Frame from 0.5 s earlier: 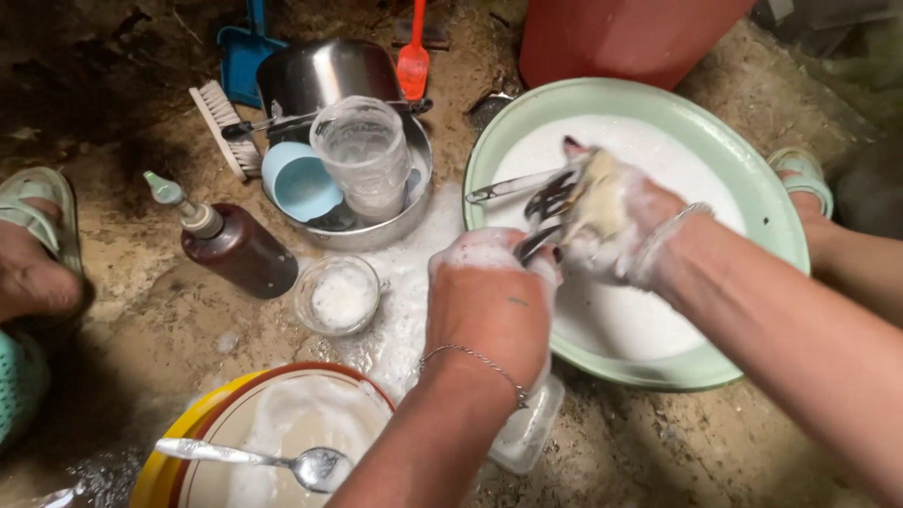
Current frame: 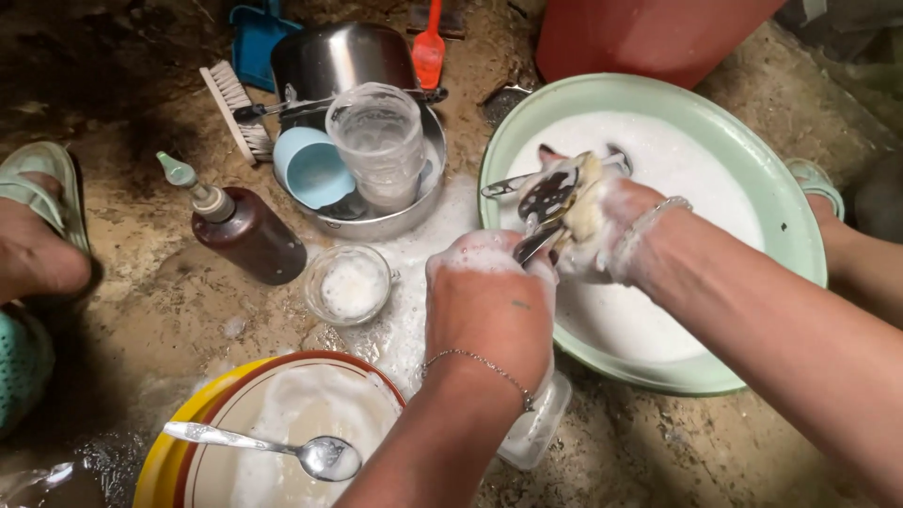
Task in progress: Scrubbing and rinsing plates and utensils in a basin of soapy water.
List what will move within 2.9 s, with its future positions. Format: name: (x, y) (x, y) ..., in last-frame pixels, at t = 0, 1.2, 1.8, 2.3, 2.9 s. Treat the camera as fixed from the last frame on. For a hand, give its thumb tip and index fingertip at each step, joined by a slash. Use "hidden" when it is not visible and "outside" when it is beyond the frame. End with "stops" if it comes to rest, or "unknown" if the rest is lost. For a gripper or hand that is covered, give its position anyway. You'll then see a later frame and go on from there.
bunch of metal spoons: (545, 214) (510, 239) (454, 257) (292, 404) (261, 378)
soapy yellow sponge: (586, 205) (585, 230) (538, 262) (506, 281) (455, 322)
left hand: (541, 256)/(514, 239) (505, 276)/(512, 293) (452, 295)/(462, 314) (261, 405)/(262, 405) (256, 387)/(259, 393)
right hand: (550, 150)/(538, 174) (549, 184)/(541, 220) (488, 196)/(497, 255) (459, 234)/(459, 270) (432, 276)/(432, 294)

